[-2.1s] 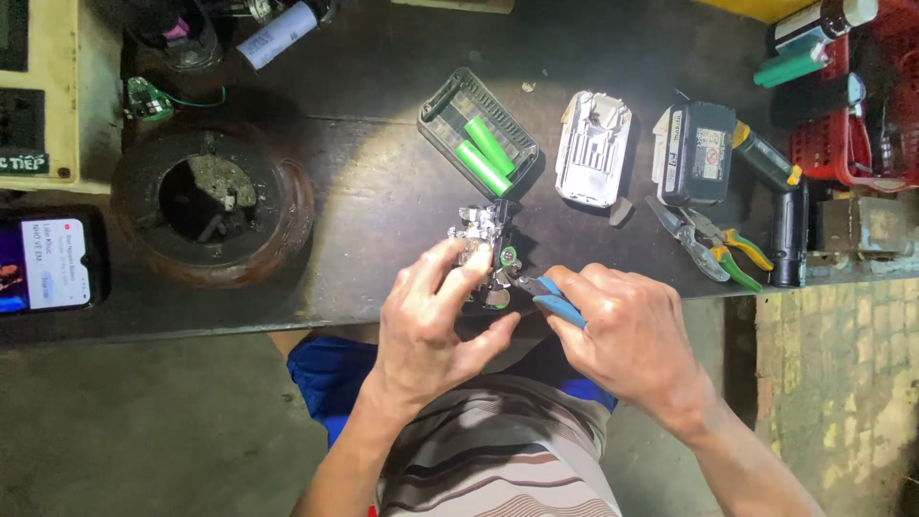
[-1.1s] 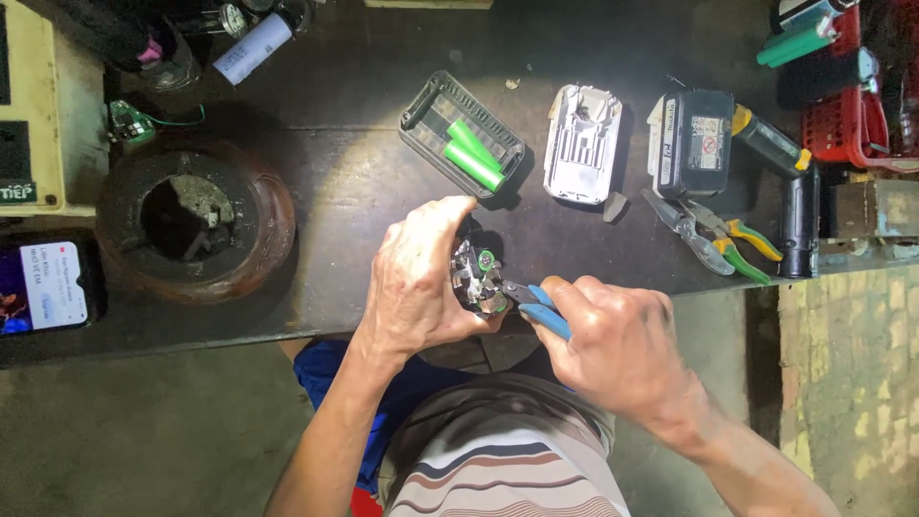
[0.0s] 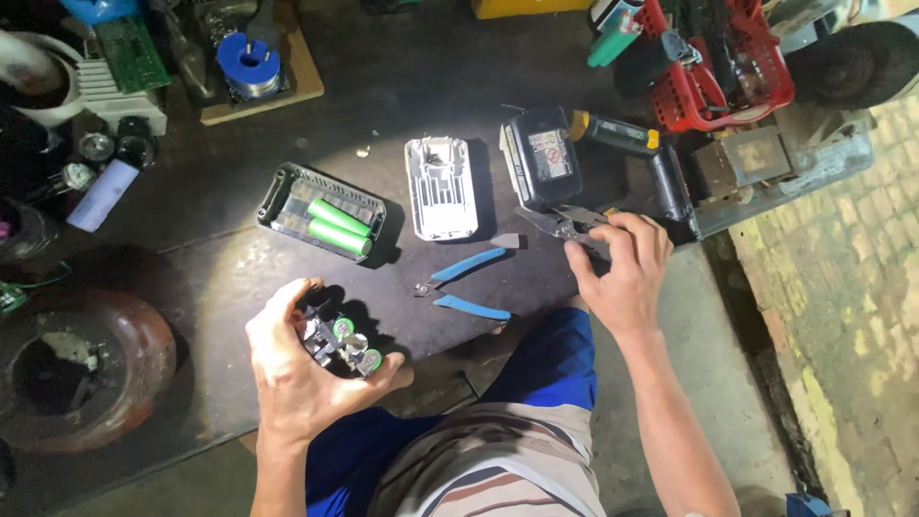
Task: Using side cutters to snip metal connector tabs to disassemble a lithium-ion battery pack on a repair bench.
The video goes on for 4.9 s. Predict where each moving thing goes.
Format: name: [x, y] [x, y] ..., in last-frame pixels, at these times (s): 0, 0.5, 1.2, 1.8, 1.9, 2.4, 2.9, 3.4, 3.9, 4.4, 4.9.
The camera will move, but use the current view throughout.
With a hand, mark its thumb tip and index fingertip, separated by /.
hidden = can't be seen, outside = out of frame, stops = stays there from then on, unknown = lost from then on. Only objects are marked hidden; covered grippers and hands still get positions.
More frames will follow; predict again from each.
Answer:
battery cell pack with metal tabs: [335, 337] [341, 340] [349, 342] [350, 344] [351, 343] [355, 347] [357, 347] [358, 346] stops
yellow and green long-nose pliers: [603, 230] [609, 230] [582, 364] [452, 381] [454, 381] [457, 381] [457, 384] [470, 382] [467, 382] [472, 381] [477, 380]
left hand: [396, 356]/[309, 284] [398, 354]/[312, 287] [392, 362]/[322, 276] [391, 368]/[332, 278] [393, 367]/[334, 277] [396, 369]/[339, 278] [394, 371]/[344, 279] [393, 378]/[351, 282] [396, 371]/[352, 279] [395, 376]/[353, 280] [392, 381]/[354, 278]
right hand: [574, 240]/[594, 236] [618, 248]/[612, 216] [565, 377]/[569, 355] [442, 405]/[457, 393] [443, 405]/[456, 385] [448, 404]/[474, 388] [447, 408]/[465, 392] [462, 403]/[502, 407] [460, 406]/[491, 399] [464, 407]/[504, 402] [469, 404]/[514, 409]

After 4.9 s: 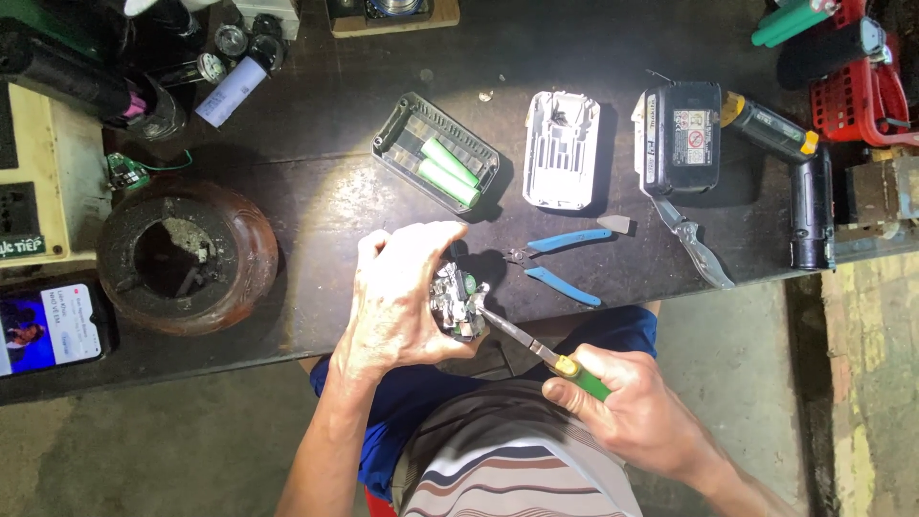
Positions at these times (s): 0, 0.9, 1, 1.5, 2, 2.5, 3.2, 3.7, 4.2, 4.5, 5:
battery cell pack with metal tabs: [454, 297] [447, 301] [447, 302] [446, 301] [448, 302] [445, 308] [448, 314] stops
yellow and green long-nose pliers: [559, 362] [555, 342] [556, 341] [548, 330] [543, 335] [547, 328] stops
left hand: [471, 340]/[460, 229] [468, 347]/[458, 237] [465, 348]/[460, 238] [469, 347]/[457, 237] [472, 345]/[458, 236] [463, 349]/[460, 243] [454, 369]/[461, 246] [467, 365]/[460, 252] [466, 374]/[459, 253] [466, 368]/[458, 250] [467, 366]/[459, 255]
right hand: [548, 383]/[591, 400] [551, 368]/[559, 359] [552, 367]/[552, 347] [543, 353]/[562, 338] [528, 358]/[569, 356] [542, 346]/[584, 349] [539, 349]/[575, 340] [542, 359]/[584, 357] [544, 361]/[586, 353] [544, 348]/[574, 341] [546, 345]/[587, 348]

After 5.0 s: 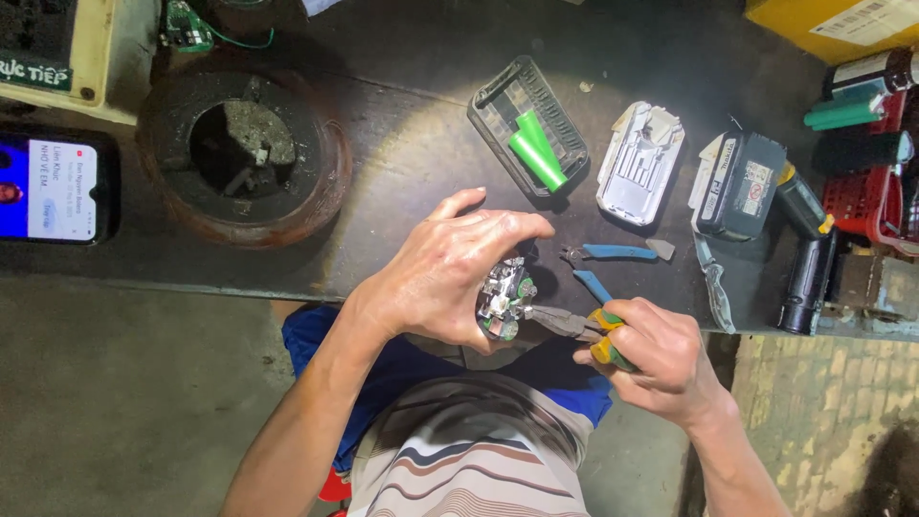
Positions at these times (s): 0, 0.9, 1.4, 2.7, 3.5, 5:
battery cell pack with metal tabs: [504, 296] [507, 293] [507, 293] [509, 291] [508, 289] [519, 278]
yellow and green long-nose pliers: [596, 332] [601, 337] [596, 343] [589, 339] [597, 333] [603, 350]
left hand: [503, 347]/[543, 234] [513, 343]/[544, 228] [520, 338]/[546, 228] [520, 336]/[545, 227] [511, 336]/[544, 224] [554, 321]/[530, 198]
right hand: [587, 345]/[631, 357] [587, 364]/[625, 364] [583, 363]/[618, 368] [583, 354]/[617, 362] [584, 355]/[618, 357] [590, 366]/[621, 384]

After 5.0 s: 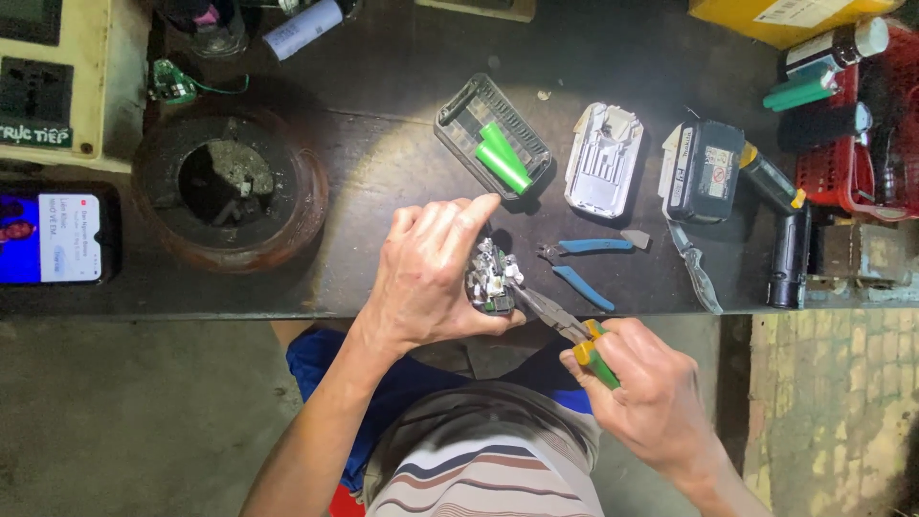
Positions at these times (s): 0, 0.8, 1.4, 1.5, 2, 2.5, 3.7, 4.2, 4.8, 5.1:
battery cell pack with metal tabs: [490, 276] [500, 289] [505, 293] [507, 294] [507, 298] [507, 297] [492, 297] stops
yellow and green long-nose pliers: [583, 337] [566, 343] [569, 352] [572, 352] [572, 353] [555, 364] [568, 348] [565, 350] [551, 350] [556, 352]
left hand: [528, 313]/[491, 199] [539, 317]/[497, 224] [539, 308]/[517, 232] [538, 310]/[519, 233] [539, 315]/[529, 238] [538, 319]/[521, 233] [516, 342]/[523, 229] [504, 358]/[534, 243] [503, 357]/[532, 242] [501, 355]/[527, 245]
right hand: [573, 354]/[603, 368] [568, 363]/[544, 363] [563, 369]/[566, 372] [566, 368]/[559, 365] [566, 369]/[581, 384] [543, 375]/[548, 391] [564, 368]/[568, 367] [557, 368]/[574, 373] [539, 370]/[564, 372] [550, 376]/[577, 370]

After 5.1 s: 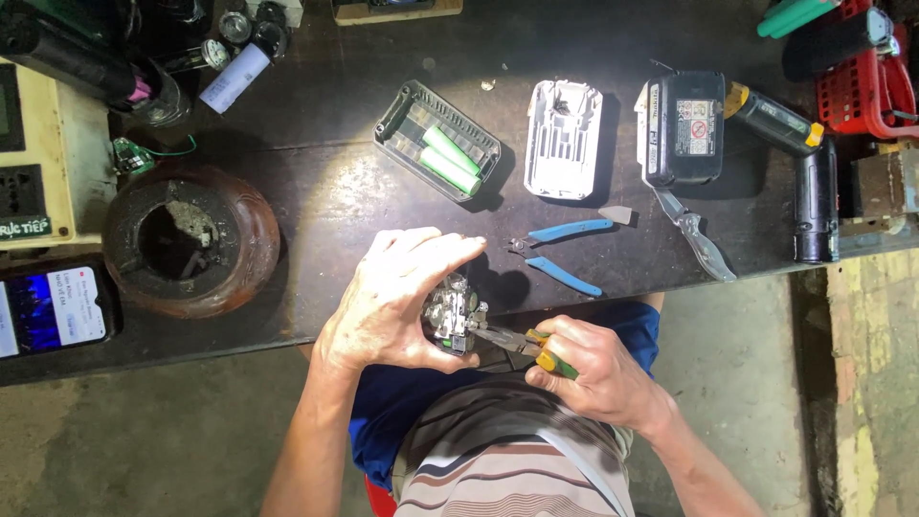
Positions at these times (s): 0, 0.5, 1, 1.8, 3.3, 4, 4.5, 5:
yellow and green long-nose pliers: [538, 349] [545, 342] [554, 334] [554, 324] [548, 329] [544, 336] [540, 341] [546, 353]
right hand: [530, 376]/[565, 365] [535, 368]/[553, 348] [540, 362]/[571, 350] [539, 349]/[583, 339] [535, 354]/[572, 347] [531, 360]/[566, 351] [528, 365]/[562, 359] [534, 378]/[557, 373]

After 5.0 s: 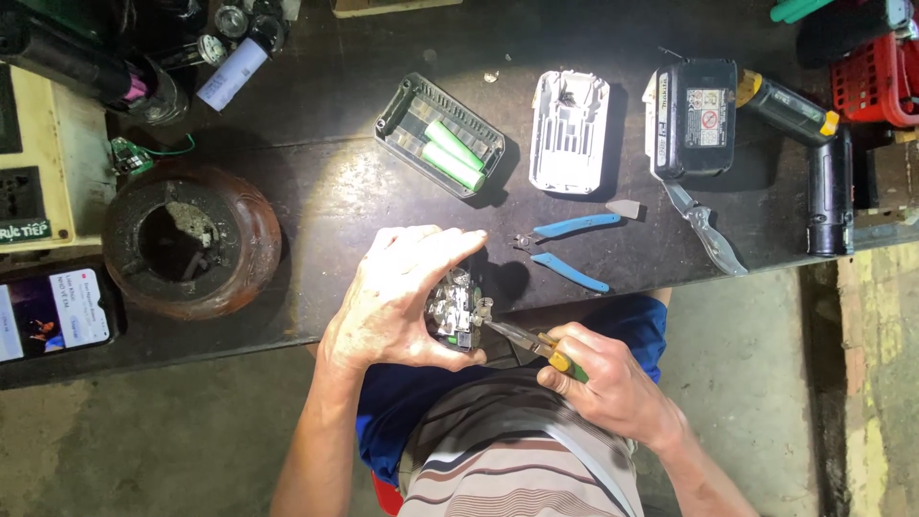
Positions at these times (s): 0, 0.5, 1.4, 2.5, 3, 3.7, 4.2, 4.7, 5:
right hand: [540, 376]/[563, 370] [544, 367]/[582, 362] [534, 368]/[577, 371] [530, 375]/[542, 375] [527, 375]/[544, 376] [529, 375]/[543, 377] [527, 376]/[548, 379] [531, 377]/[560, 378] [541, 377]/[580, 378]

